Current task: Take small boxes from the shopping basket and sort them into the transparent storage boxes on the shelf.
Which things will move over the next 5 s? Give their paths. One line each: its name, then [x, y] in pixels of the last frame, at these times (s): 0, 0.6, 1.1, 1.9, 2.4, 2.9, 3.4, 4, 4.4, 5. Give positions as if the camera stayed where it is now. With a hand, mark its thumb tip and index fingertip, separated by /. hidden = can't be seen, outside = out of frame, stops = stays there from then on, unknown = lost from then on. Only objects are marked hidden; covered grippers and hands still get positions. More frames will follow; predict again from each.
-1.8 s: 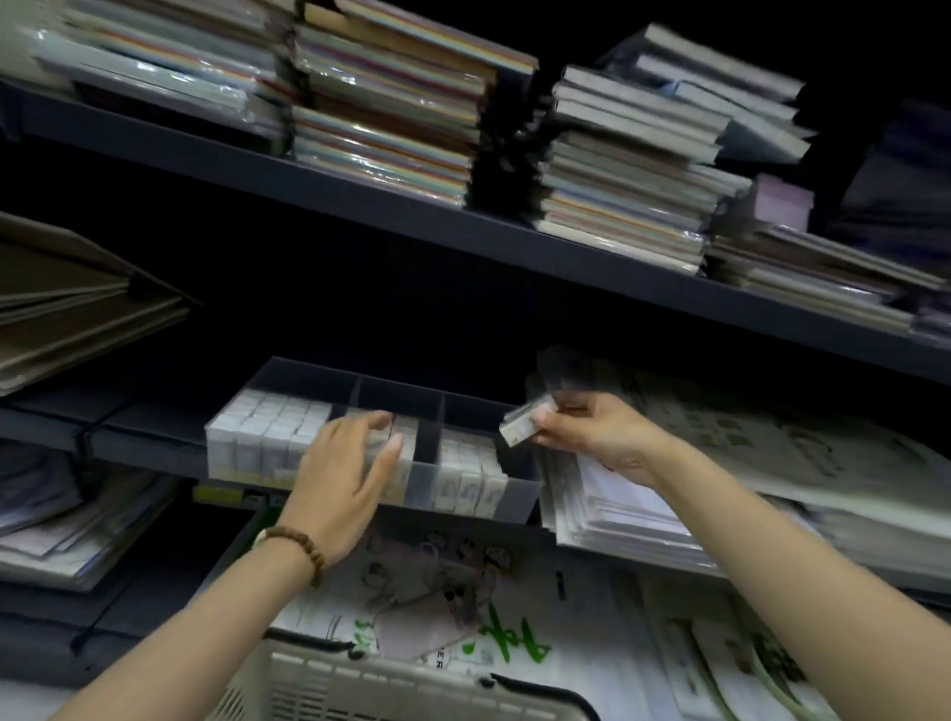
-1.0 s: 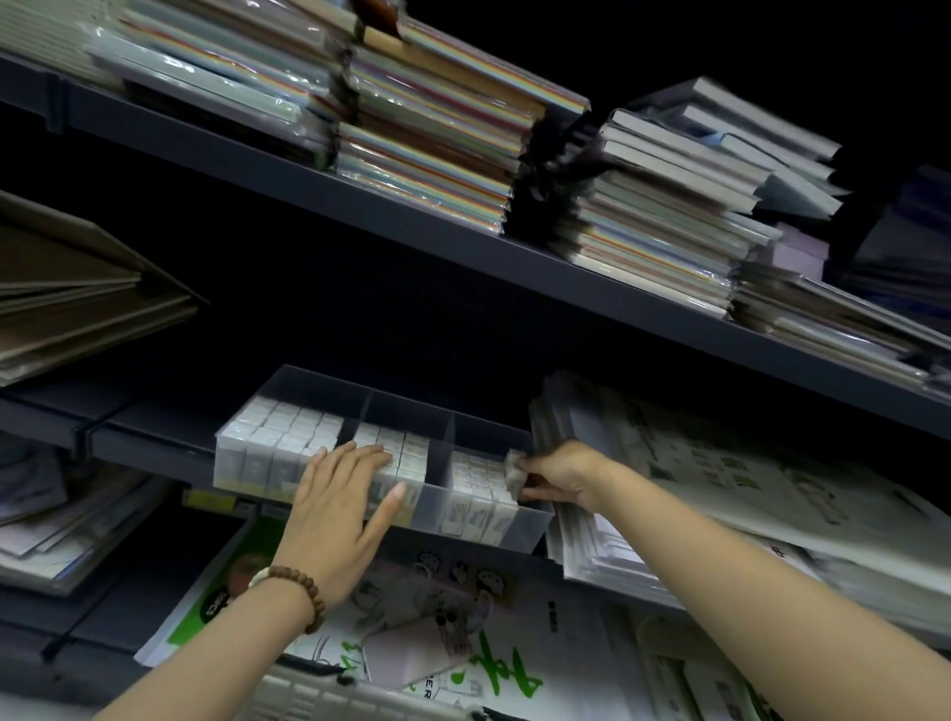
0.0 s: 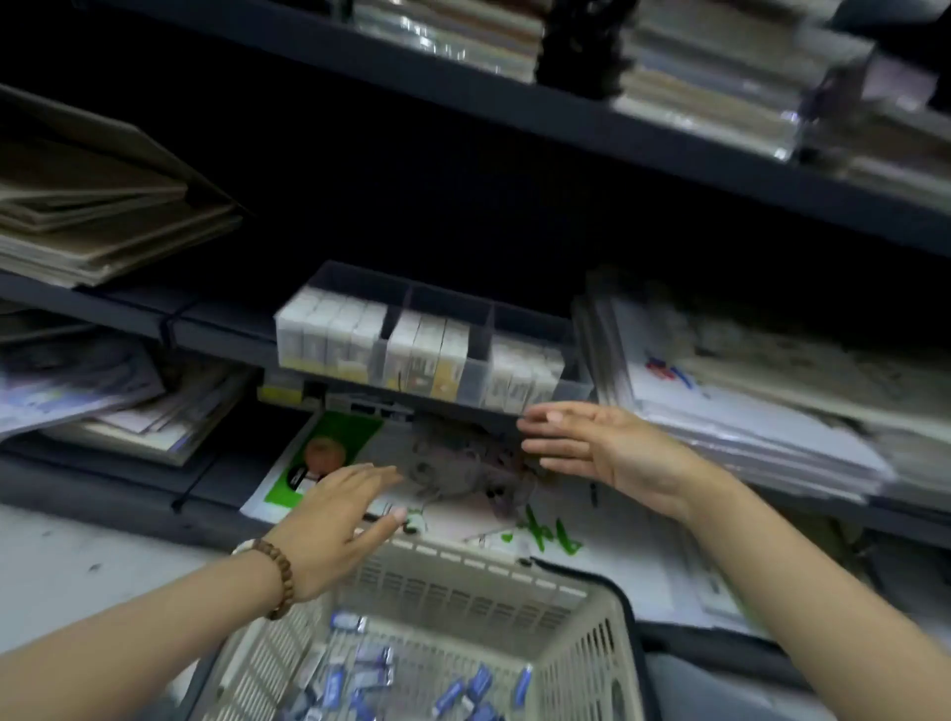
bunch of small white boxes: hidden hidden hidden outside [395, 707] [361, 621] [215, 596] [223, 580] [265, 553] [463, 493]
small white box: hidden [309, 668] [309, 668] [309, 668] [309, 668] [309, 668] [309, 668] [309, 684] [360, 629] [510, 510]
left hand: [406, 505]/[412, 460] outside outside outside [393, 690]/[389, 691] [309, 595]/[321, 616] [224, 563]/[246, 581] [226, 548]/[237, 562] [268, 514]/[281, 536] [476, 461]/[489, 482]
right hand: [544, 414]/[524, 411] outside outside outside [396, 705]/[387, 697] [373, 628]/[362, 624] [305, 656]/[309, 642] [291, 698]/[314, 669] [371, 618]/[376, 613] [523, 491]/[508, 478]

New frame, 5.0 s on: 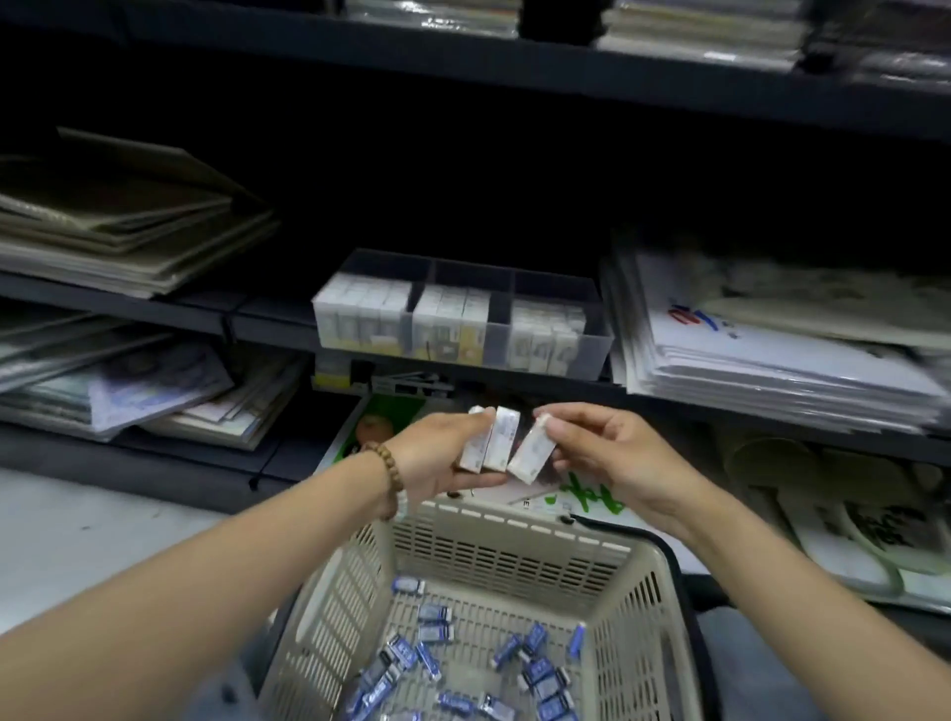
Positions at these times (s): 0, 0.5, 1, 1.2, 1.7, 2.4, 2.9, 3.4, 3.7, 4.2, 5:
transparent divided storage box: [462, 317] [462, 317] [462, 317] [462, 317] [462, 317] [462, 317] [462, 317] [454, 309] [461, 310] [437, 303] [423, 304]
bunch of small white boxes: [490, 440] [510, 400] [504, 403] [525, 403] [543, 381] [599, 309] [591, 320] [575, 327] hidden hidden hidden
small white box: [532, 449] [536, 408] [550, 398] [542, 410] [551, 386] [599, 313] [591, 325] hidden hidden hidden hidden
left hand: [500, 410]/[515, 430] [548, 424]/[543, 402] [514, 385]/[540, 398] [541, 373]/[567, 411] [561, 400]/[559, 389] [502, 351]/[472, 294] [499, 351]/[474, 294] [499, 354]/[475, 293] [408, 308]/[367, 276] [383, 332]/[377, 293] [295, 309]/[286, 290]
right hand: [541, 429]/[528, 421] [543, 390]/[536, 377] [567, 384]/[549, 367] [551, 394]/[541, 376] [568, 378]/[547, 372] [596, 295]/[598, 294] [583, 313]/[581, 294] [567, 337]/[566, 300] [511, 351]/[519, 301] [466, 317]/[483, 276] [351, 367]/[358, 321]

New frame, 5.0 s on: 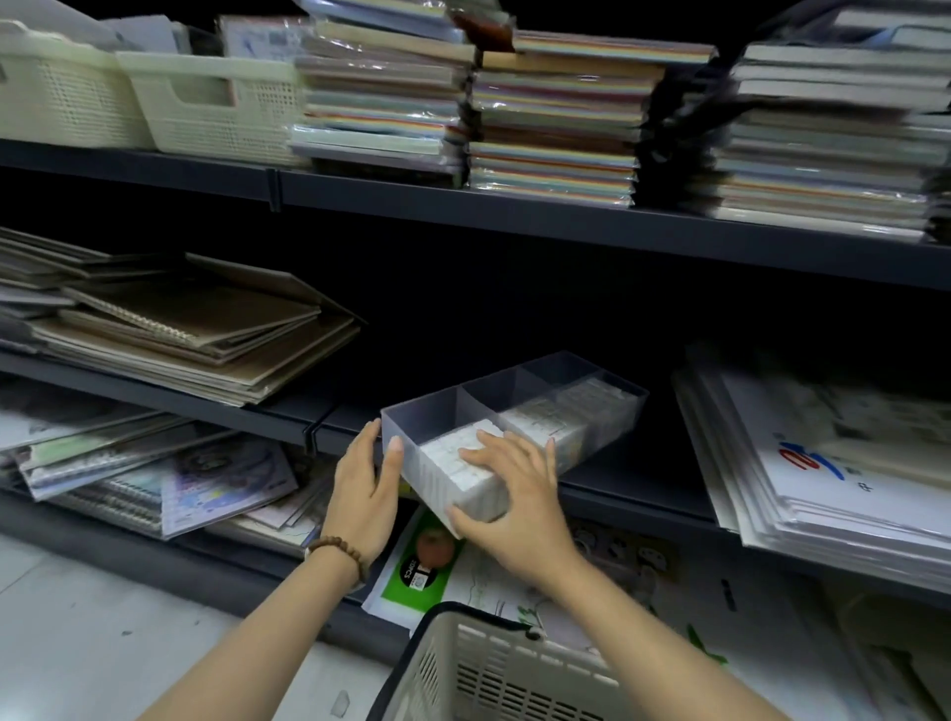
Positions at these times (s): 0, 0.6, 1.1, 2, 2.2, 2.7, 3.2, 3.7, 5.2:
transparent divided storage box: [513, 431] [563, 439] [553, 436] [546, 434] [563, 447] stops
left hand: [395, 442]/[379, 414] [510, 462]/[503, 456] [501, 445]/[492, 431] [429, 425]/[389, 396] [438, 450]/[422, 422] [471, 571]/[436, 500] outside outside outside
right hand: [447, 506]/[454, 454] [603, 456]/[632, 448] [599, 476]/[672, 463] [561, 445]/[559, 448] [591, 468]/[588, 478] [609, 553]/[598, 532] outside outside outside

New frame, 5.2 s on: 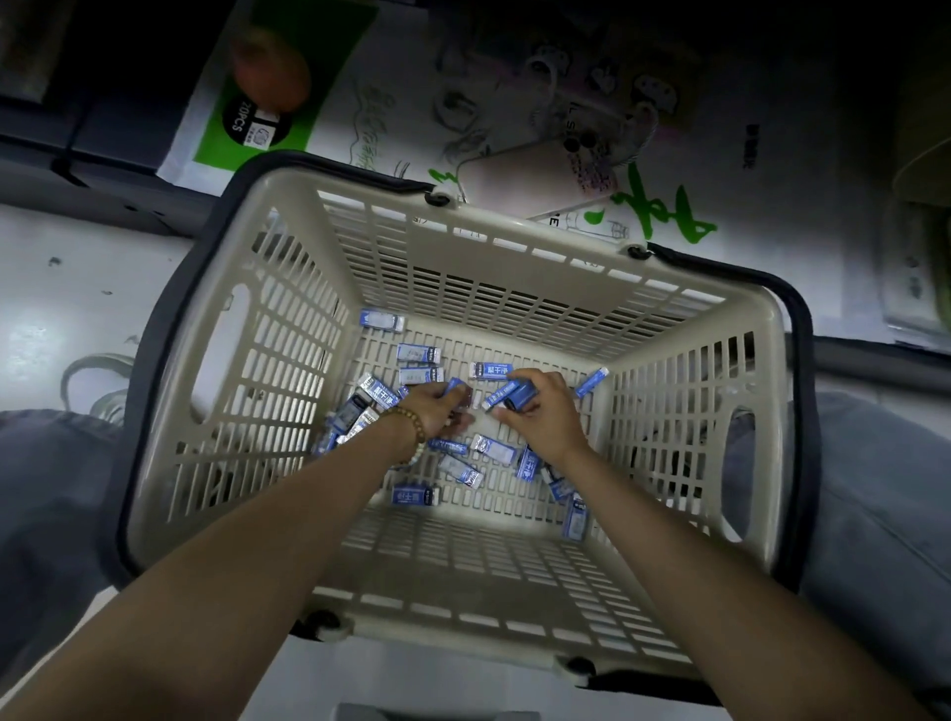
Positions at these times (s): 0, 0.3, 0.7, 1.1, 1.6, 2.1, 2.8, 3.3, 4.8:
bunch of small blue boxes: [510, 394] [493, 390] [490, 367] [479, 246] hidden hidden hidden hidden hidden
small blue box: [453, 391] [455, 397] [441, 363] [380, 251] hidden outside outside hidden hidden
left hand: [460, 386]/[469, 398] [457, 385]/[466, 393] [478, 367]/[460, 364] [420, 280]/[428, 268] unknown
right hand: [493, 409]/[507, 377] [498, 388]/[505, 377] [494, 365]/[505, 358] [516, 217]/[502, 244] unknown

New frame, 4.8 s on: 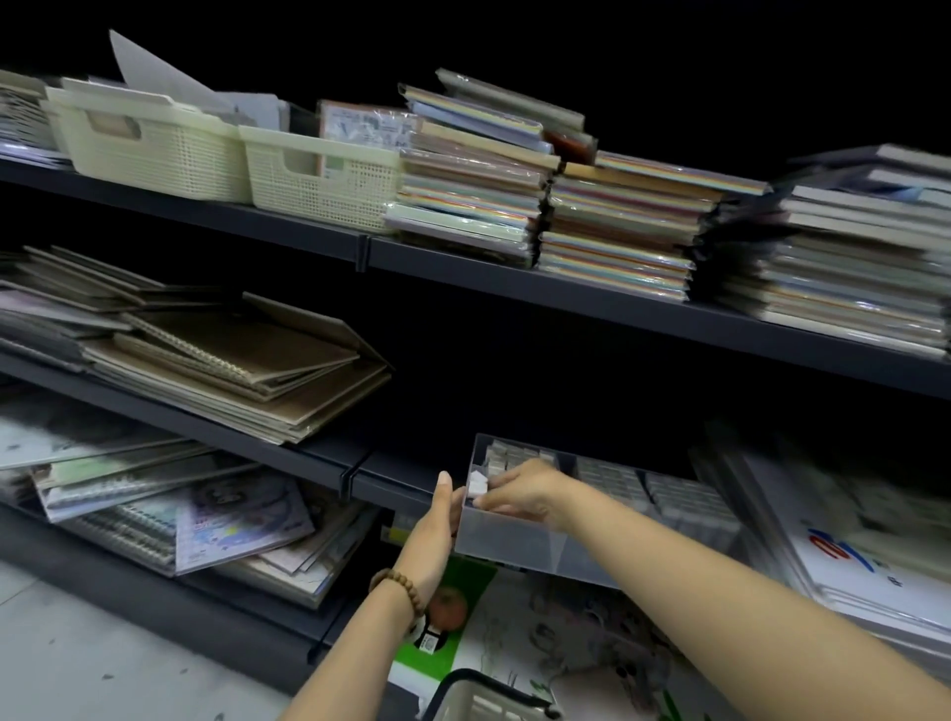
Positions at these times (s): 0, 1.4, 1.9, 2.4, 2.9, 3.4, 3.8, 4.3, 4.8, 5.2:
small blue box: outside outside outside outside outside outside outside outside outside [565, 639]
small blue box: outside outside outside outside outside outside outside outside outside [581, 647]
small blue box: outside outside outside outside outside outside outside outside outside [700, 665]
left hand: [445, 472]/[476, 481] [468, 555]/[462, 540] outside outside outside outside outside outside outside [608, 641]/[620, 644]
right hand: [471, 502]/[485, 488] [547, 504]/[533, 485] outside outside outside outside outside outside outside [716, 657]/[704, 639]

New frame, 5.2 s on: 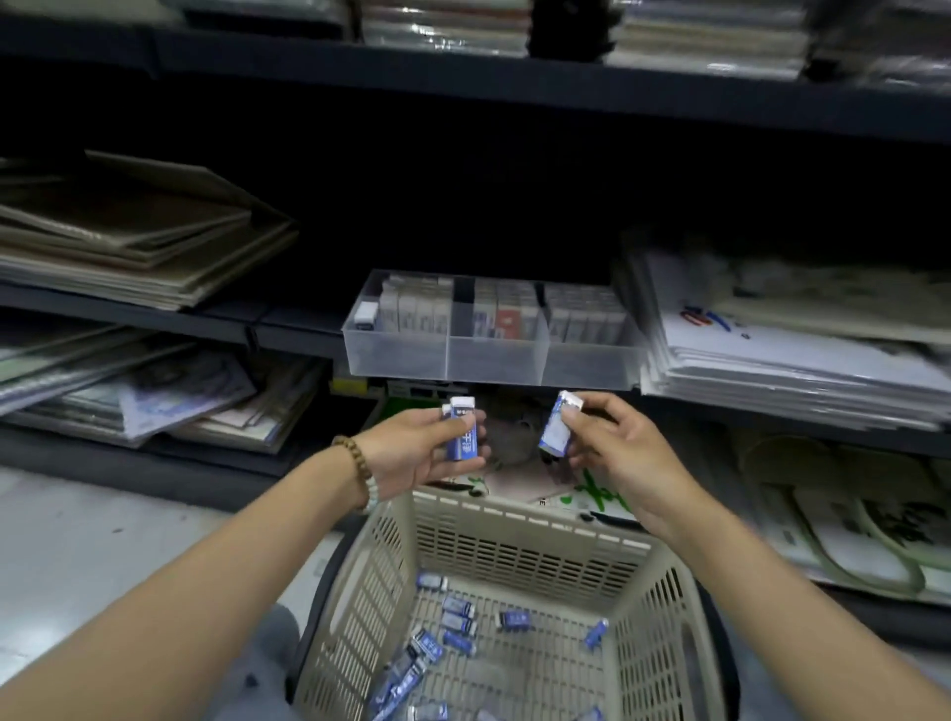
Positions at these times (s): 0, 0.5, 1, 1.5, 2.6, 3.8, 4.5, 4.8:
small blue box: [452, 427] [505, 448] [486, 412] [424, 312] [387, 327] [339, 312] hidden hidden
small blue box: [464, 430] [513, 451] [492, 413] [428, 313] [387, 327] [339, 312] hidden hidden
small blue box: [560, 425] [527, 447] [501, 414] [431, 313] [386, 327] [339, 312] hidden hidden
pair of small blue boxes: hidden hidden hidden hidden hidden [586, 718] [575, 687] [494, 630]
small blue box: hidden hidden hidden hidden hidden [417, 655] [460, 634] [479, 624]
left hand: [472, 416]/[489, 419] [536, 463]/[549, 452] [499, 437]/[502, 400] [393, 314]/[378, 283] [385, 402]/[340, 318] [427, 682]/[414, 673] [456, 650]/[448, 671] [483, 626]/[487, 635]
right hand: [559, 411]/[555, 402] [533, 431]/[524, 422] [507, 411]/[496, 388] [418, 298]/[410, 288] [351, 353]/[346, 299] [578, 720]/[590, 682] [555, 698]/[571, 682] [468, 652]/[471, 620]

